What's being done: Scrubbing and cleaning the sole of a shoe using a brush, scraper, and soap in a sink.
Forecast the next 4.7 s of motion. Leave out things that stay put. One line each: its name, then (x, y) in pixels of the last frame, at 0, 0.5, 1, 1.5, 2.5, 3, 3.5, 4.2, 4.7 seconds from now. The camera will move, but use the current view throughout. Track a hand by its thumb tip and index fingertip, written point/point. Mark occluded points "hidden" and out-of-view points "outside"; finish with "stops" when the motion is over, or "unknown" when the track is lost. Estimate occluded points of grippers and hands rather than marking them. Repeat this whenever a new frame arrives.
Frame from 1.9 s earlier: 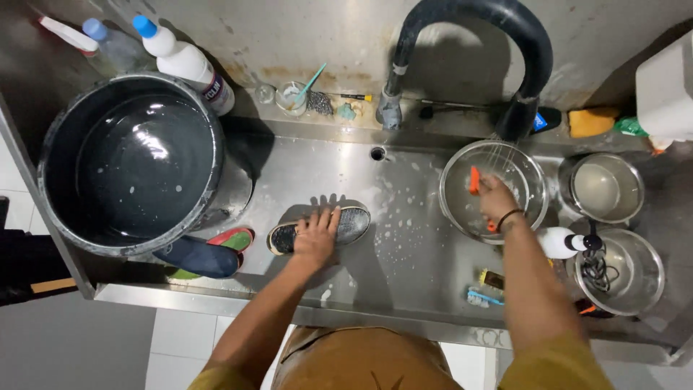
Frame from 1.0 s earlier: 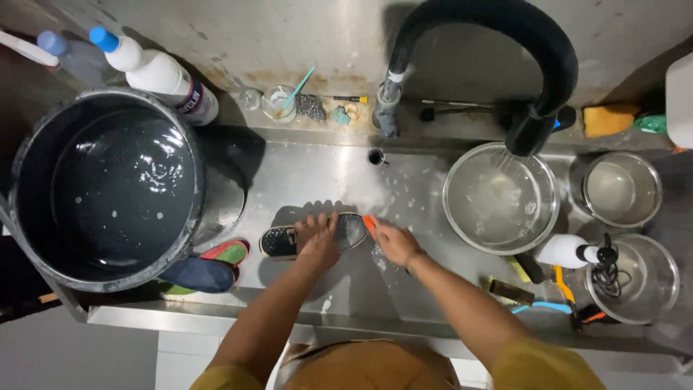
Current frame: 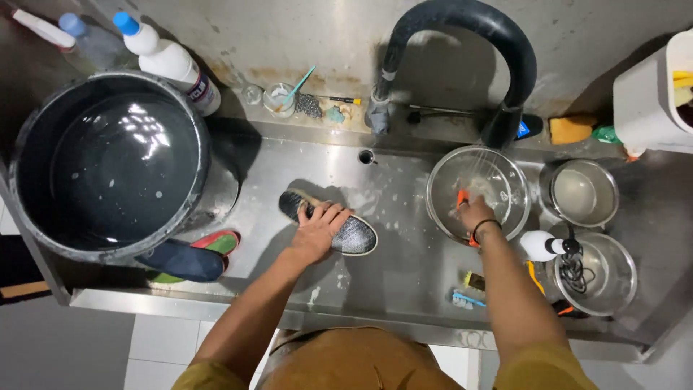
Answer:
dark sneaker with tan-edged sole: (328, 222) (332, 217) (313, 221) (308, 220) (318, 218) (311, 215) (314, 222) (320, 239) (325, 244)
orange and black scrub brush: (467, 213) (365, 232) (410, 223) (421, 271) (421, 271) (421, 271) (421, 271) (468, 202) (325, 232)
left hand: (324, 239)/(349, 213) (328, 230)/(318, 209) (300, 241)/(288, 233) (279, 239)/(274, 233) (289, 233)/(279, 229) (294, 232)/(282, 226) (292, 244)/(284, 233) (303, 260)/(287, 242) (317, 258)/(301, 239)
right hand: (462, 201)/(478, 189) (356, 230)/(370, 212) (407, 225)/(412, 204) (414, 247)/(408, 248) (427, 271)/(411, 250) unknown

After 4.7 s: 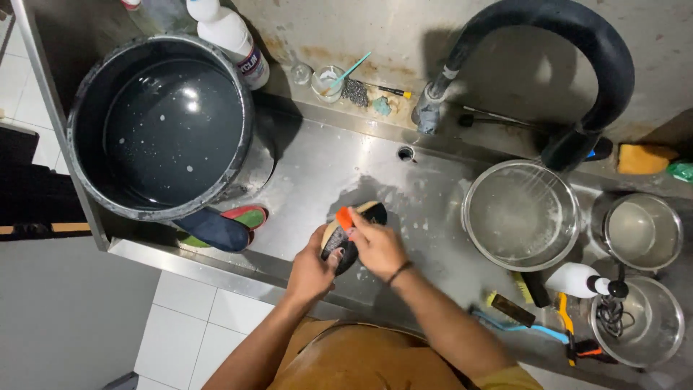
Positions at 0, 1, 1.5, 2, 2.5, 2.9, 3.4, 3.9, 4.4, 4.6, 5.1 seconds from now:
dark sneaker with tan-edged sole: (349, 236) (349, 219) (347, 234) (352, 236) (346, 239) (348, 228) (342, 230) (356, 226) (358, 227) (356, 227) (355, 235)
orange and black scrub brush: (351, 224) (377, 196) (368, 208) (387, 211) (358, 221) (391, 201) (493, 190) (399, 200) (382, 223) (369, 242) (383, 230)
left hand: (338, 249)/(325, 227) (337, 241)/(326, 222) (338, 244)/(326, 224) (335, 242)/(323, 224) (335, 248)/(321, 230) (322, 245)/(312, 230) (310, 234)/(313, 230) (329, 236)/(330, 221) (330, 241)/(331, 225) (327, 243)/(329, 227) (325, 245)/(326, 228)
right hand: (364, 230)/(357, 218) (373, 214)/(368, 213) (375, 215)/(370, 207) (380, 209)/(378, 192) (371, 219)/(367, 226) (390, 212)/(387, 198) (485, 199)/(484, 194) (390, 216)/(389, 206) (380, 236)/(379, 222) (376, 247)/(371, 249) (383, 235)/(382, 231)

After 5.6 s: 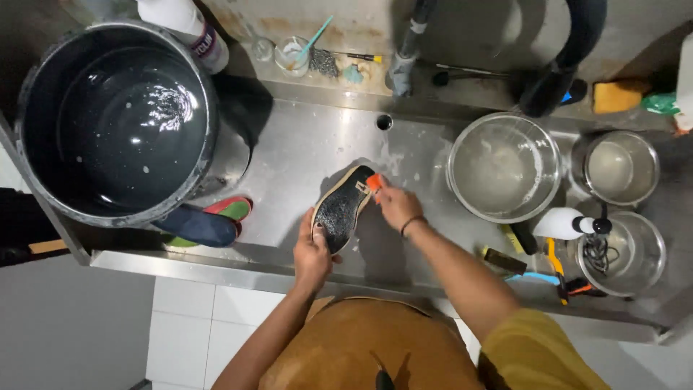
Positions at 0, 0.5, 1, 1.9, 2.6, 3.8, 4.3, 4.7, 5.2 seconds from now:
dark sneaker with tan-edged sole: (342, 209) (335, 222) (326, 219) (326, 217) (333, 224) (326, 223) (322, 226) (319, 221) (333, 219)
orange and black scrub brush: (379, 188) (360, 209) (440, 150) (348, 205) (381, 187) (353, 202) (386, 180) (395, 168) (402, 177)
left hand: (315, 230)/(313, 214) (307, 233)/(305, 217) (291, 234)/(290, 220) (305, 238)/(294, 233) (309, 240)/(299, 236) (305, 239)/(295, 234) (290, 238)/(282, 233) (285, 234)/(280, 228) (312, 227)/(299, 224)
right hand: (371, 210)/(371, 204) (362, 216)/(359, 215) (440, 164)/(440, 156) (363, 198)/(372, 201) (383, 192)/(389, 199) (365, 196)/(374, 202) (384, 176)/(393, 178) (407, 165)/(413, 175) (404, 175)/(409, 183)

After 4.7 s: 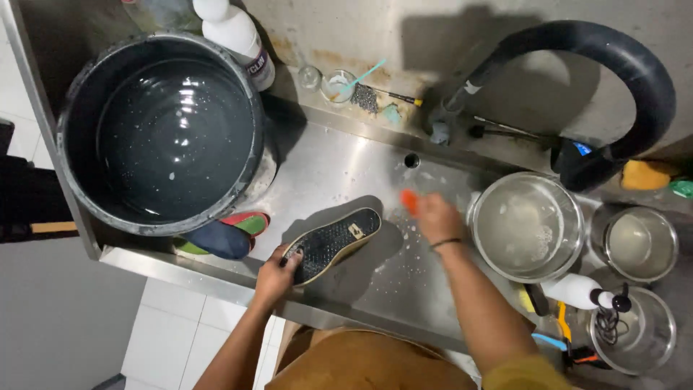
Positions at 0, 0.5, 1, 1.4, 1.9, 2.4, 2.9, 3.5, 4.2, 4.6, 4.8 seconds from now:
dark sneaker with tan-edged sole: (330, 245) (348, 249) (339, 251) (339, 255) (337, 254) (326, 239) (360, 241) (350, 249) (346, 253) (343, 251) (338, 254)
orange and black scrub brush: (415, 204) (421, 215) (372, 229) (364, 237) (401, 218) (380, 211) (505, 230) (362, 252) (387, 240) (365, 249) (367, 241)
left hand: (296, 254)/(290, 247) (327, 254)/(312, 248) (323, 258)/(307, 256) (322, 261)/(306, 257) (311, 259)/(296, 255) (298, 246)/(285, 242) (355, 268)/(343, 237) (345, 271)/(340, 249) (323, 278)/(320, 260) stops
right hand: (427, 203)/(431, 214) (425, 214)/(427, 222) (376, 237)/(381, 231) (378, 231)/(382, 232) (397, 218)/(405, 222) (380, 207)/(388, 215) (509, 217)/(514, 222) (382, 243)/(382, 251) (387, 237)/(393, 246) (374, 243)/(380, 249) (381, 240)/(384, 243)

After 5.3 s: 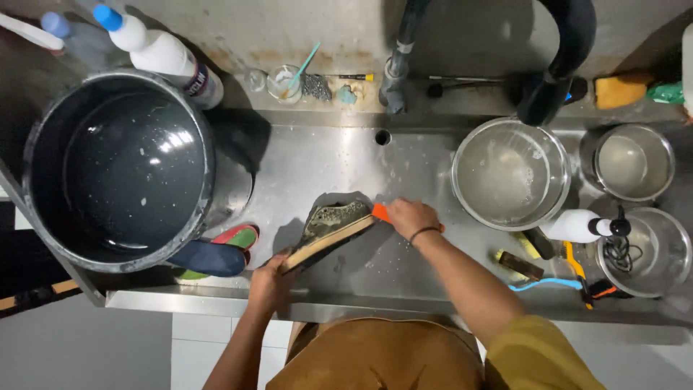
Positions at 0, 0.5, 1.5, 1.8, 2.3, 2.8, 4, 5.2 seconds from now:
dark sneaker with tan-edged sole: (329, 233) (318, 232) (353, 213) (346, 219) (344, 205) (339, 218) (324, 236) (315, 233)
orange and black scrub brush: (388, 214) (471, 173) (468, 180) (475, 178) (353, 217) (375, 207) (390, 201) (368, 215)
left hand: (295, 268)/(288, 252) (364, 228)/(365, 197) (363, 241)/(338, 209) (349, 241)/(326, 211) (352, 240)/(329, 208) (339, 244)/(313, 221) (314, 266)/(287, 246) (357, 234)/(352, 215)
right hand: (394, 204)/(401, 213) (474, 169)/(486, 180) (475, 179)/(479, 186) (482, 174)/(484, 187) (372, 208)/(374, 215) (383, 200)/(391, 208) (389, 191)/(398, 203) (385, 210)/(394, 217)

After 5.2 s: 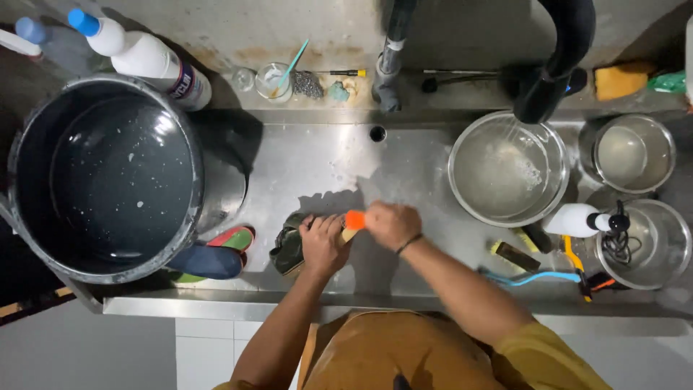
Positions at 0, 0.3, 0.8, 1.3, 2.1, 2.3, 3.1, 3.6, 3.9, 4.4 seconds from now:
dark sneaker with tan-edged sole: (309, 242) (305, 248) (318, 234) (341, 233) (346, 244) (345, 243) (351, 228) (337, 234) (338, 246) (335, 244)
orange and black scrub brush: (362, 221) (372, 216) (469, 185) (382, 201) (379, 203) (381, 224) (482, 177) (424, 196) (376, 234) (374, 263)
left hand: (352, 240)/(346, 222) (339, 240)/(336, 222) (346, 224)/(336, 200) (364, 252)/(353, 207) (364, 250)/(351, 208) (363, 250)/(351, 207) (358, 256)/(350, 202) (367, 257)/(346, 217) (368, 269)/(357, 237) (373, 279)/(363, 242)
right hand: (378, 215)/(388, 223) (381, 214)/(388, 219) (463, 188)/(469, 175) (386, 209)/(386, 197) (384, 210)/(385, 197) (385, 226)/(385, 214) (479, 185)/(484, 173) (426, 185)/(436, 204) (394, 214)/(405, 237) (382, 222)/(398, 229)

